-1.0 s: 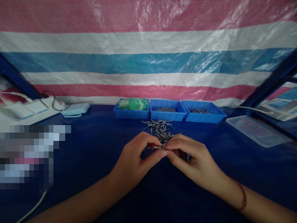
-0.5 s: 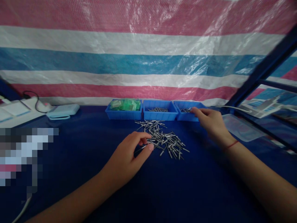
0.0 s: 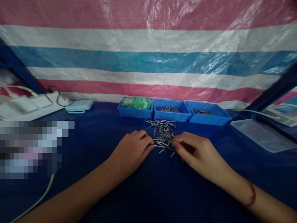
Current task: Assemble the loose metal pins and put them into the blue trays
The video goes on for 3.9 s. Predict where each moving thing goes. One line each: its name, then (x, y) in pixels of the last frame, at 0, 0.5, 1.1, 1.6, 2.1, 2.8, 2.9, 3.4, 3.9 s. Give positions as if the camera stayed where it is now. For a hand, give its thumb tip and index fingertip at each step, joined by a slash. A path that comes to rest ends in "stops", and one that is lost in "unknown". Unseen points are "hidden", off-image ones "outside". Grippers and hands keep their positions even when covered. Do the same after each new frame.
metal pin: (157, 146) (163, 144) (166, 146) (168, 147) (173, 146) hidden hidden hidden hidden
left hand: (154, 145)/(153, 146) (165, 149)/(168, 142) (166, 145)/(169, 145) (165, 146)/(169, 144) (165, 146)/(168, 147) (156, 139)/(159, 138) (156, 142)/(158, 141) (158, 144)/(159, 148) (165, 146)/(166, 145)
right hand: (176, 142)/(173, 147) (170, 151)/(165, 155) (170, 151)/(166, 155) (171, 150)/(169, 153) (175, 150)/(173, 151) (208, 112)/(207, 110) (199, 117)/(197, 114) (169, 153)/(164, 150) (170, 151)/(166, 156)

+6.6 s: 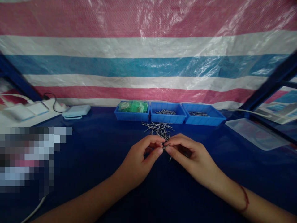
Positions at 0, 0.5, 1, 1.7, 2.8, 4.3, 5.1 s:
metal pin: (164, 146) (164, 147) (159, 147) (199, 110) hidden hidden hidden
left hand: (161, 149)/(164, 143) (163, 150)/(165, 150) (161, 150)/(161, 149) (160, 150)/(161, 142) (160, 151)/(158, 150) (162, 148)/(163, 149) (161, 148)/(162, 146)
right hand: (168, 149)/(165, 149) (167, 150)/(165, 150) (167, 149)/(165, 150) (199, 113)/(197, 120) (171, 140)/(181, 153) (168, 149)/(162, 148) (167, 148)/(166, 148)

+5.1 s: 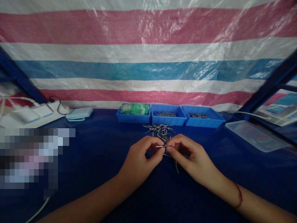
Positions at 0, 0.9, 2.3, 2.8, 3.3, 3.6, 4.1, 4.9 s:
metal pin: hidden (167, 157) (166, 148) (164, 149) (164, 144) (203, 106) hidden hidden
left hand: (161, 149)/(163, 147) (162, 157)/(163, 158) (163, 149)/(165, 152) (165, 151)/(167, 150) (163, 150)/(162, 144) (175, 159)/(178, 155) (176, 167)/(178, 166) (171, 151)/(175, 153)
right hand: (168, 149)/(167, 149) (212, 113)/(208, 118) (171, 149)/(169, 148) (172, 150)/(170, 149) (175, 145)/(169, 144) (202, 109)/(201, 111) (190, 123)/(186, 121) (177, 150)/(171, 148)

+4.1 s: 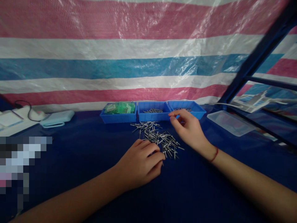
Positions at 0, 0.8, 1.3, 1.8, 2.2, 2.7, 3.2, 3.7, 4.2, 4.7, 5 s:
metal pin: hidden hidden (155, 139) (155, 141) (152, 141) (167, 116) hidden hidden hidden hidden hidden
metal pin: hidden hidden hidden hidden hidden hidden hidden (159, 153) (154, 135) (154, 138) (155, 140)
left hand: (161, 162)/(164, 160) (154, 147)/(158, 148) (154, 142)/(155, 139) (153, 142)/(155, 143) (153, 142)/(155, 142) (152, 139)/(152, 130) (155, 148)/(162, 143) (159, 154)/(161, 154) (151, 142)/(155, 135) (155, 144)/(157, 144) (155, 143)/(157, 144)
right hand: (173, 117)/(170, 116) (159, 146)/(155, 144) (158, 145)/(157, 136) (156, 148)/(151, 151) (156, 145)/(154, 146) (176, 119)/(174, 119) (178, 114)/(176, 113) (168, 129)/(165, 128) (162, 138)/(158, 136) (160, 143)/(155, 142) (159, 143)/(155, 142)

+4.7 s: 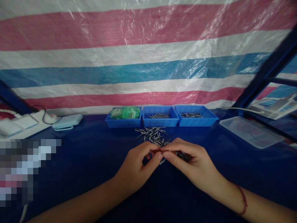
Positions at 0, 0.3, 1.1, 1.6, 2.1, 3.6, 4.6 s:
metal pin: (159, 147) (160, 150) (179, 115) hidden hidden hidden hidden
metal pin: hidden hidden hidden (166, 160) (162, 150) (156, 150) hidden
left hand: (161, 155)/(162, 154) (160, 154)/(162, 154) (162, 156)/(161, 150) (164, 162)/(163, 162) (159, 153)/(161, 154) (158, 152)/(157, 153) (158, 155)/(160, 151)
right hand: (165, 154)/(161, 153) (165, 155)/(161, 153) (185, 122)/(183, 128) (184, 121)/(185, 129) (166, 151)/(162, 149) (165, 153)/(162, 155) (168, 154)/(159, 148)

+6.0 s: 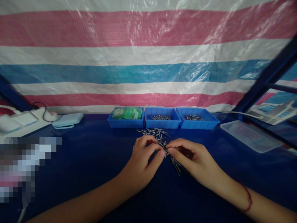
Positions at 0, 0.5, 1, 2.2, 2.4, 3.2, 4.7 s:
metal pin: (163, 149) (162, 151) (171, 131) hidden hidden hidden hidden
metal pin: hidden hidden hidden (171, 163) (168, 165) (165, 155) hidden
left hand: (161, 152)/(164, 152) (163, 153)/(164, 154) (162, 153)/(161, 148) (165, 166)/(172, 166) (162, 163)/(169, 164) (163, 157)/(165, 155) (160, 157)/(165, 149)
right hand: (168, 151)/(165, 151) (170, 151)/(167, 151) (180, 136)/(177, 140) (177, 145)/(180, 153) (174, 164)/(171, 165) (169, 155)/(166, 158) (197, 116)/(198, 117)

